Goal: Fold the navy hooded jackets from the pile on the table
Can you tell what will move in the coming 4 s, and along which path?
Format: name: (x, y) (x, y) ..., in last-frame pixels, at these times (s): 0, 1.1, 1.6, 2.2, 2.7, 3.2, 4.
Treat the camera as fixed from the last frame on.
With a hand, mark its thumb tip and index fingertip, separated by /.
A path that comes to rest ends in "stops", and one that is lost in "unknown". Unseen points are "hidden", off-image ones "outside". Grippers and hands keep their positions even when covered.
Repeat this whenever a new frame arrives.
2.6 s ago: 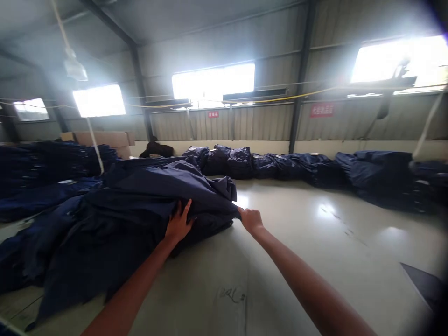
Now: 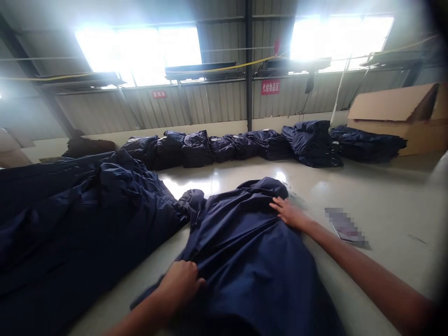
navy hooded jacket: (245, 257) (239, 254) (248, 256) (249, 259) (248, 259) (250, 266) (254, 284)
left hand: (203, 273)/(195, 273) (278, 221)/(282, 212) (263, 215)/(264, 208) (268, 215)/(264, 198) (263, 218)/(268, 212) (268, 221)/(270, 217) (224, 261)/(239, 262)
right hand: (279, 215)/(270, 205) (296, 218)/(291, 217) (284, 211)/(277, 211) (286, 203)/(283, 205) (286, 224)/(278, 219) (303, 220)/(299, 212) (297, 235)/(290, 227)

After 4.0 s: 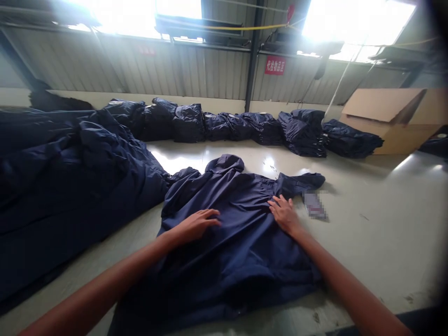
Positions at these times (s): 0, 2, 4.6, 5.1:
navy hooded jacket: (231, 243) (228, 236) (224, 229) (222, 201)
left hand: (207, 224)/(220, 226) (214, 207)/(210, 209) (173, 242)/(180, 236) (193, 215)/(196, 207)
right hand: (273, 209)/(268, 203) (255, 171)/(253, 168) unknown

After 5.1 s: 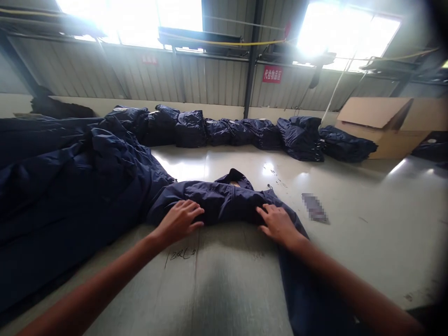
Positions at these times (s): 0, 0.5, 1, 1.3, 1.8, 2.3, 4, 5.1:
navy hooded jacket: (227, 203) (232, 184) (233, 186) (232, 186) (230, 183) (227, 172) (234, 249) (234, 247)
left hand: (201, 217)/(203, 210) (205, 175)/(206, 174) (213, 199)/(217, 191) (209, 183)/(214, 183) (214, 202)/(215, 190) unknown
right hand: (261, 221)/(256, 207) (263, 176)/(259, 170) (250, 197)/(246, 190) (251, 184)/(248, 183) (240, 198)/(240, 187) (243, 170)/(240, 171) (284, 203)/(289, 187) (257, 202)/(257, 199)

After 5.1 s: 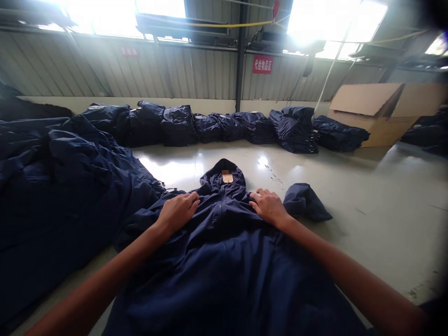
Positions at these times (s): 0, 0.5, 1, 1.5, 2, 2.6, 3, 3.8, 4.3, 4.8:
navy hooded jacket: (227, 257) (223, 240) (220, 230) (223, 243) (225, 246) (225, 245) (226, 247) (226, 248) stops
left hand: (197, 203)/(198, 202) (218, 187)/(217, 189) (222, 189)/(220, 191) (222, 190)/(221, 191) (223, 191)/(223, 189) (221, 191)/(225, 189) (220, 190)/(225, 188) (221, 186)/(223, 185) (222, 190)/(224, 190) (227, 193)/(221, 185)
right hand: (251, 203)/(251, 199) (237, 183)/(235, 185) (229, 184)/(226, 187) (225, 190)/(227, 189) (227, 190)/(228, 189) (228, 191)/(224, 191) (225, 192)/(224, 189) (226, 191)/(223, 189) (228, 187)/(226, 187) (228, 188)/(226, 187)

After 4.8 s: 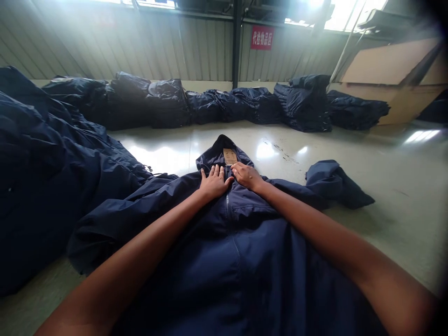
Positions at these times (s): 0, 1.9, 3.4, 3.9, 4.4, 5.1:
navy hooded jacket: (232, 247) (243, 254) (232, 222) (355, 320) (241, 265) (245, 274)
left hand: (232, 176)/(223, 168) (226, 174)/(225, 166) (318, 212)/(310, 193) (322, 129)/(320, 122) outside/(98, 316) (245, 297)/(249, 254)

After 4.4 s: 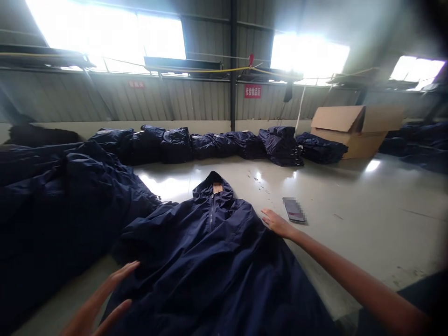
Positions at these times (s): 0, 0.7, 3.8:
navy hooded jacket: (214, 261) (217, 271) (225, 241)
left hand: (131, 305)/(140, 273) (212, 277)/(218, 253) unknown
right hand: (261, 216)/(257, 209) (234, 221)/(235, 211) (191, 228)/(186, 222)

